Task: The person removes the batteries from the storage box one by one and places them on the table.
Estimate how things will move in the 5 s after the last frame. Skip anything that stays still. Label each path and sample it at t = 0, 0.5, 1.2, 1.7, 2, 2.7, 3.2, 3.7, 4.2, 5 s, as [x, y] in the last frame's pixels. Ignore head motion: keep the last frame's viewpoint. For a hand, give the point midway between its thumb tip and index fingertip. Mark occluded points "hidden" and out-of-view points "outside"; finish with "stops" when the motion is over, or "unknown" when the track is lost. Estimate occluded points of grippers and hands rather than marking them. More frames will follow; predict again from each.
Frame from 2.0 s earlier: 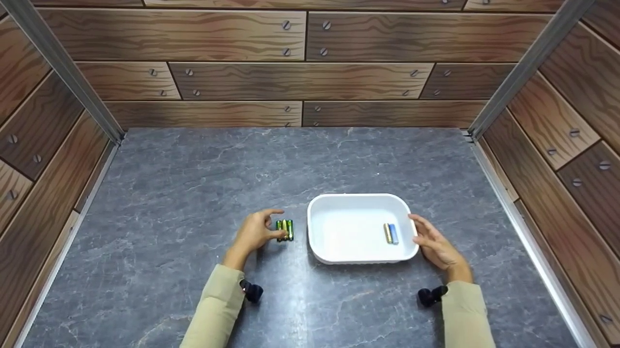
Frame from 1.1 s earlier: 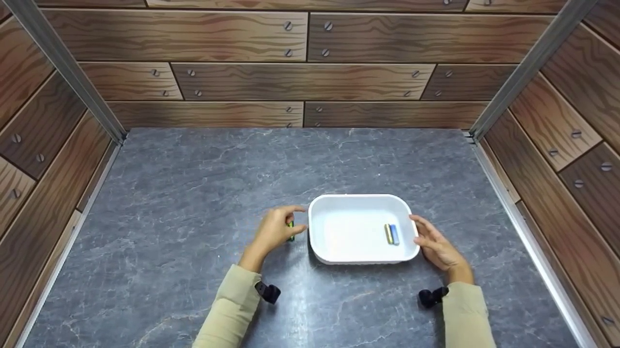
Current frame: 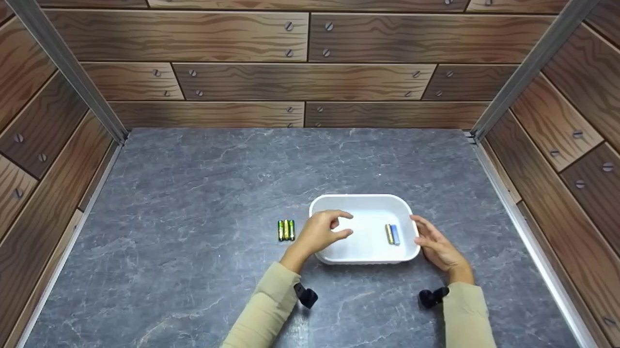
left hand: [360, 228] [372, 229] [384, 234] [392, 235] [394, 235] [396, 236] [397, 240] [398, 242] [400, 237] [400, 231]

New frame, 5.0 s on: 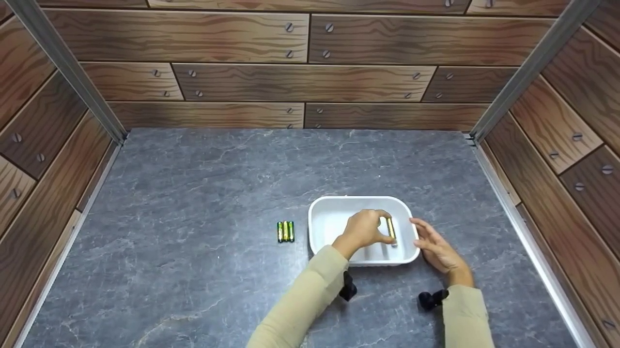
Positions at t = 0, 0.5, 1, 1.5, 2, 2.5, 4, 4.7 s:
gold and green battery: [390, 228] [381, 227] [371, 225] [362, 224] [348, 224] [333, 223] [278, 226] [273, 231]
left hand: [399, 233] [390, 231] [381, 229] [373, 230] [359, 228] [344, 228] [291, 230] [287, 237]

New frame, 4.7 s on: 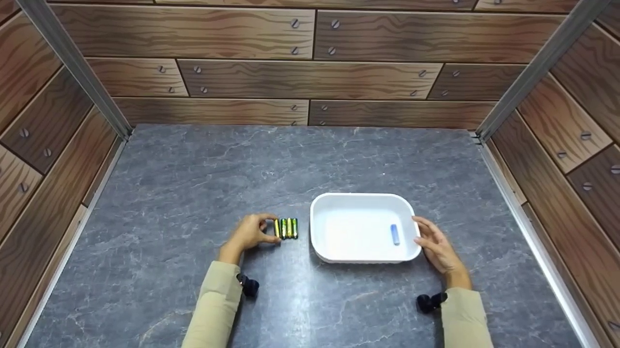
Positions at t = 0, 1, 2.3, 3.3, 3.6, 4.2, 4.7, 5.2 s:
left hand: [290, 234] [291, 230] [313, 222] [359, 228] [372, 233] [387, 234] [396, 236] [397, 237]

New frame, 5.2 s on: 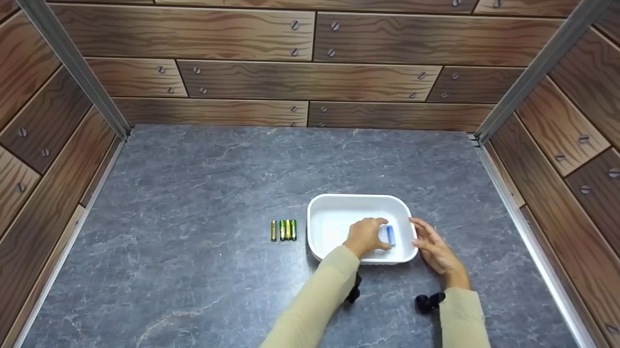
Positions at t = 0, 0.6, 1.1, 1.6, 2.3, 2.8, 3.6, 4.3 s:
blue battery: [390, 236] [390, 236] [384, 235] [377, 233] [354, 226] [335, 224] [306, 223] [276, 231]
left hand: [396, 239] [397, 241] [393, 239] [385, 239] [364, 232] [345, 229] [318, 228] [288, 235]

